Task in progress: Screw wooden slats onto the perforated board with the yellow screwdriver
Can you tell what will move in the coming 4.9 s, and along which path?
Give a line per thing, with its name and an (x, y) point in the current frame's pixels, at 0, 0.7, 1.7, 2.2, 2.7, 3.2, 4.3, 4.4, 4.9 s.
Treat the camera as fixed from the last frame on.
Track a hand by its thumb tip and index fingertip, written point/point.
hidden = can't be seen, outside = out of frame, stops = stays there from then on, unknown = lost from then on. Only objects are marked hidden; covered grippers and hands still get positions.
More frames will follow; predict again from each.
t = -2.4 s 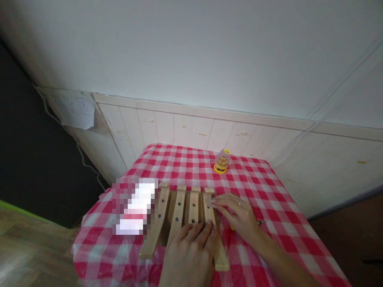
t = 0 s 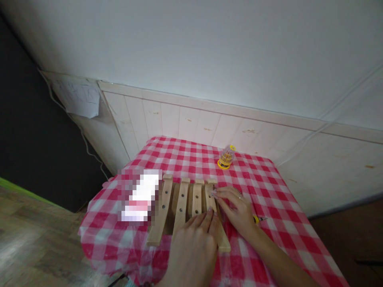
yellow and black screwdriver: (256, 219) (256, 219) (256, 219) (256, 219) (260, 192) (232, 186) (230, 185) (232, 184) (229, 186)
left hand: (202, 235)/(216, 213) (204, 234)/(216, 214) (203, 231)/(215, 215) (201, 233)/(215, 216) (202, 231)/(216, 215) (205, 227)/(217, 214) (206, 228)/(216, 214) stops
right hand: (218, 194)/(211, 197) (215, 195)/(210, 199) (213, 196)/(207, 195) (234, 203)/(229, 202) (248, 189)/(247, 182) (227, 177)/(229, 165) (226, 179)/(229, 169) stops

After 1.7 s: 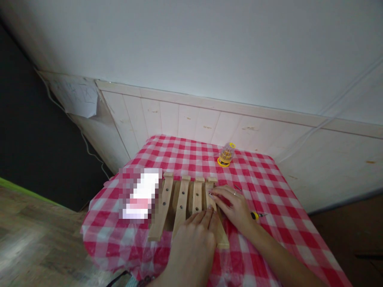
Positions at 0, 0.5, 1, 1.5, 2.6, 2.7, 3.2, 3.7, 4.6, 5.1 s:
yellow and black screwdriver: (254, 215) (254, 215) (252, 186) (227, 178) (225, 180) stops
right hand: (213, 193)/(207, 193) (235, 200)/(229, 199) (248, 185)/(246, 179) (227, 174)/(229, 163) (226, 177)/(228, 166) (227, 176)/(229, 166) (225, 178)/(227, 167) stops

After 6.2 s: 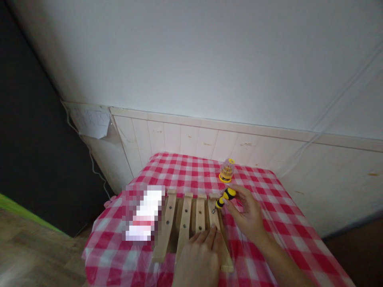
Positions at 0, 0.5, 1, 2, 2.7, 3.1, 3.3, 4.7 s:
right hand: (224, 197)/(225, 187) (223, 196)/(225, 186) (224, 195)/(219, 181) (229, 195)/(220, 191) (226, 194)/(225, 188) (233, 186)/(222, 182) (229, 190)/(224, 188) (227, 194)/(221, 189)

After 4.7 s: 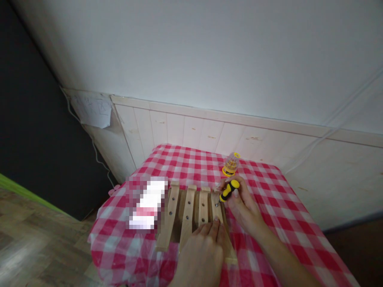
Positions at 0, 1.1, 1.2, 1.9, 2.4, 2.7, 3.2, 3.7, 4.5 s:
right hand: (233, 189)/(227, 184) (241, 183)/(227, 179) (240, 185)/(227, 182) (241, 183)/(229, 182) (248, 183)/(230, 182) (237, 187)/(229, 184) (245, 183)/(228, 183) (236, 193)/(231, 186) (241, 188)/(232, 187)

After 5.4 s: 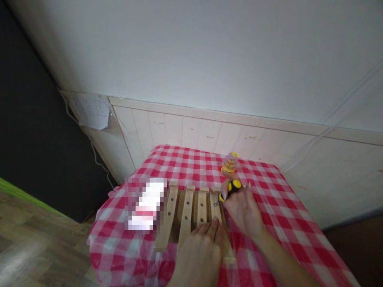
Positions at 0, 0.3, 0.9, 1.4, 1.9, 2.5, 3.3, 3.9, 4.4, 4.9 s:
right hand: (243, 182)/(229, 181) (239, 183)/(227, 184) (242, 180)/(227, 182) (234, 189)/(229, 184) (237, 186)/(228, 185) (244, 185)/(228, 186) (236, 187)/(227, 184) (231, 189)/(227, 184) (239, 184)/(225, 187) (239, 184)/(225, 183)

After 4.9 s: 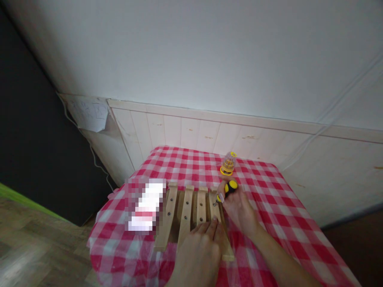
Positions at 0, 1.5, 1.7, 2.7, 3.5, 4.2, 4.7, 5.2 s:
right hand: (236, 183)/(222, 182) (238, 184)/(223, 181) (234, 184)/(222, 188) (234, 184)/(223, 186) (231, 188)/(221, 189) (234, 188)/(222, 191) (236, 187)/(220, 189) (229, 188)/(227, 184)

